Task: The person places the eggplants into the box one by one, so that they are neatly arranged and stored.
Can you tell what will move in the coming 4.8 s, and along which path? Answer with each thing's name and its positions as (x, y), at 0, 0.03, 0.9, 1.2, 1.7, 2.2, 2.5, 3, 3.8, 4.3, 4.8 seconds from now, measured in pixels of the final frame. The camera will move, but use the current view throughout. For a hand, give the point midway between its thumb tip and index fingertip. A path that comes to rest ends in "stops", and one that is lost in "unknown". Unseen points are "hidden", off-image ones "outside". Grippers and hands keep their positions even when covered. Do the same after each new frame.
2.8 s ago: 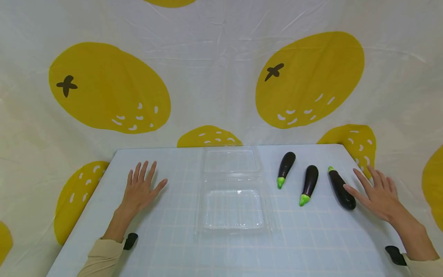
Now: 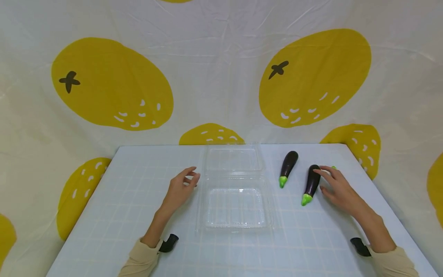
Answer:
dark purple eggplant with green stem: (311, 183) (311, 183) (311, 183) (311, 184) (312, 186) (313, 184) (309, 183) (302, 182) (285, 181) (273, 182) (255, 186)
left hand: (197, 173) (197, 173) (202, 180) stops
right hand: (319, 181) (319, 181) (314, 184) (313, 185) (313, 188) (314, 187) (310, 186) (304, 187) (285, 185) (272, 185) (252, 190)

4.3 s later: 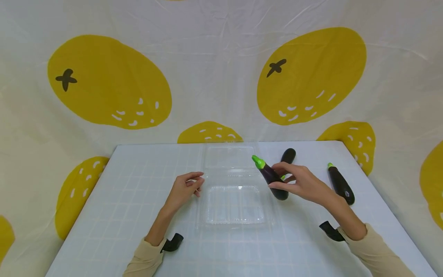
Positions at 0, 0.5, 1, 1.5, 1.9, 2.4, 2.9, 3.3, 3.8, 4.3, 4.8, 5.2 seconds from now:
dark purple eggplant with green stem: (272, 178) (254, 183) (242, 197) (238, 207) (235, 213) (233, 216) (233, 213) stops
right hand: (271, 182) (252, 187) (239, 199) (235, 210) (232, 216) (231, 219) (232, 214) (235, 210) (243, 200) (254, 187) (264, 177) (271, 172)

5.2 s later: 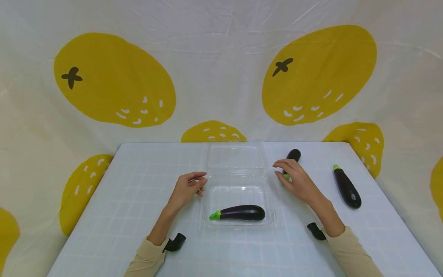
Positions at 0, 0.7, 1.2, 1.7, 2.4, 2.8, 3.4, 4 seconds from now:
dark purple eggplant with green stem: (291, 162) (291, 162) (291, 162) (289, 166) (290, 167) (291, 167) (291, 167) (289, 170)
right hand: (276, 173) (287, 166) (290, 167) (291, 168) (291, 169) (292, 169) (291, 169) (287, 171)

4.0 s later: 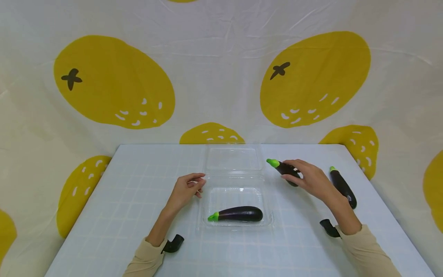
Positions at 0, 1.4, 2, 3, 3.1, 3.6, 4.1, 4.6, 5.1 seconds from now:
dark purple eggplant with green stem: (286, 171) (253, 179) (242, 190) (237, 199) (237, 200) (235, 204) stops
right hand: (285, 172) (251, 182) (240, 193) (234, 202) (234, 203) (234, 205) (241, 198) (256, 187) (272, 178)

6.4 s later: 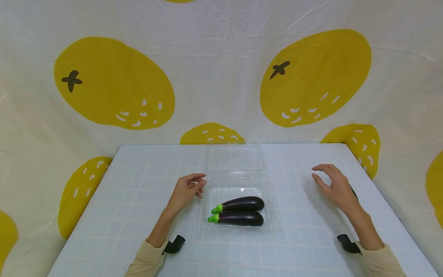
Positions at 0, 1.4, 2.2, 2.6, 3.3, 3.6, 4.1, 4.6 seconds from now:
dark purple eggplant with green stem: (352, 191) (352, 191) (341, 187) (338, 185) (332, 179) (328, 178) (319, 175) (307, 172)
right hand: (315, 175) (341, 184) (345, 187) (343, 187) (336, 182) (332, 181) (322, 178) (310, 175)

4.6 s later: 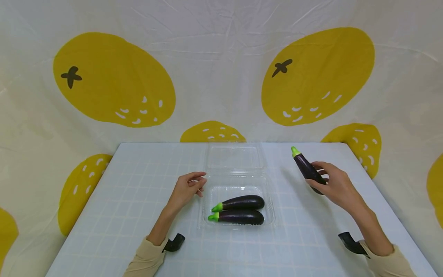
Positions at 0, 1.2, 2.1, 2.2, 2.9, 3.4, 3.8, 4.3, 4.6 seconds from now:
dark purple eggplant with green stem: (309, 172) (271, 170) (244, 181) (241, 183) (238, 189) stops
right hand: (311, 175) (274, 177) (247, 186) (245, 187) (240, 191) (237, 192) (239, 192) (242, 191) (245, 189)

